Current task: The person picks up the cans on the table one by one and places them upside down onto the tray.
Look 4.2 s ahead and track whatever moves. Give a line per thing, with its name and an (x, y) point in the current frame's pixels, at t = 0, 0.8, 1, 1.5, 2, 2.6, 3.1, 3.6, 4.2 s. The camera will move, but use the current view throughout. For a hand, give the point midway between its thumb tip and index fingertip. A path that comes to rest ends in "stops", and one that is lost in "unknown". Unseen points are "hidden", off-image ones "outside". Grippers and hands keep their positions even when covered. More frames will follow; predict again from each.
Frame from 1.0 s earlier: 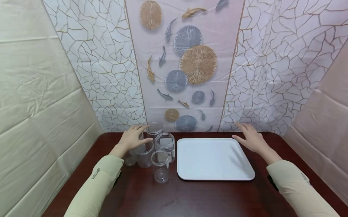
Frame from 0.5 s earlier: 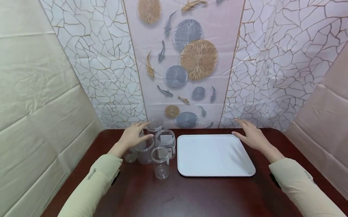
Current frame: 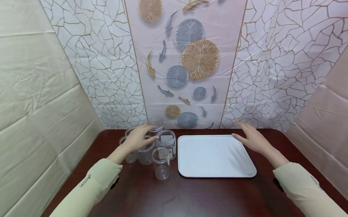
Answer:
left hand: (162, 132) (172, 148) (173, 151) (173, 154) (173, 159) (172, 158) (171, 157) (172, 157) (175, 152)
right hand: (235, 127) (234, 135) (232, 137) (231, 142) (231, 144) (230, 145) (228, 144) (227, 145) (225, 144)

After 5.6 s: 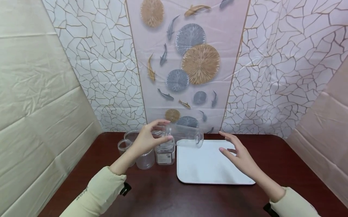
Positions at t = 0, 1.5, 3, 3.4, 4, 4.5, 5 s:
tall clear cylindrical can: (184, 134) (195, 141) (197, 144) (200, 145) (211, 139) stops
left hand: (175, 129) (183, 135) (184, 141) (184, 143) (185, 152) (188, 159) (188, 164)
right hand: (223, 139) (216, 138) (217, 139) (220, 140) (230, 135) stops

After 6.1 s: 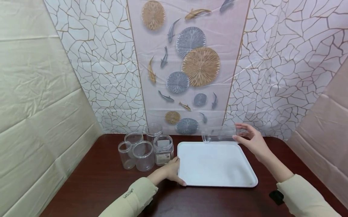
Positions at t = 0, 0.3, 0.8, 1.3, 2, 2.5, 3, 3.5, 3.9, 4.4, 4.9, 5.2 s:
tall clear cylindrical can: (221, 134) (224, 133) (228, 130) (233, 133) (234, 138) (233, 140) stops
right hand: (237, 129) (238, 127) (236, 122) (236, 124) (235, 129) (234, 131) (233, 132) (233, 133) (234, 133) (233, 133) (232, 131) (230, 130)

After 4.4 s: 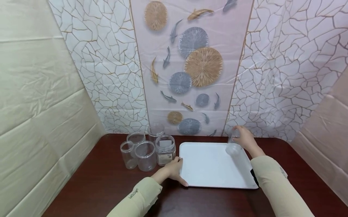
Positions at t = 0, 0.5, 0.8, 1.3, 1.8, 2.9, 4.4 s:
left hand: (189, 170) (188, 168) (188, 169) (187, 164) (186, 157) (175, 136) (175, 140)
right hand: (236, 133) (235, 131) (233, 131) (229, 131) (230, 131) (232, 138) (225, 146)

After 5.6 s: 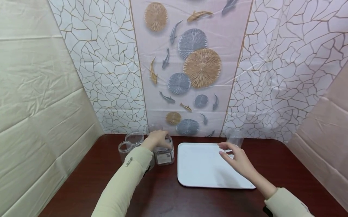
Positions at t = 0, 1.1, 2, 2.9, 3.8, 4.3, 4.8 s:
square clear can with label: (164, 149) (169, 148) (178, 141) (190, 134) (198, 132) (201, 135) (206, 134)
left hand: (174, 141) (175, 138) (176, 136) (180, 128) (186, 125) (186, 129) (190, 145)
right hand: (221, 148) (222, 146) (222, 142) (219, 130) (215, 132) (217, 132) (222, 130)

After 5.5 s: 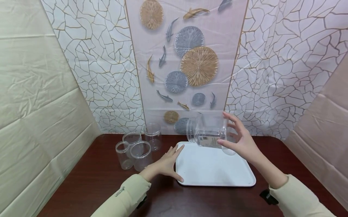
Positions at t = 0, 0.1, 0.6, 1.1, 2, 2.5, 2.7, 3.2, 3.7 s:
square clear can with label: (208, 130) (208, 129) (214, 128) (216, 129) (223, 137) (225, 141) (228, 144) (229, 148) (231, 152)
left hand: (187, 161) (187, 162) (185, 164) (184, 167) unknown
right hand: (223, 126) (224, 125) (225, 122) (227, 123) (229, 123) (227, 128) (227, 130) (228, 133) (229, 136)

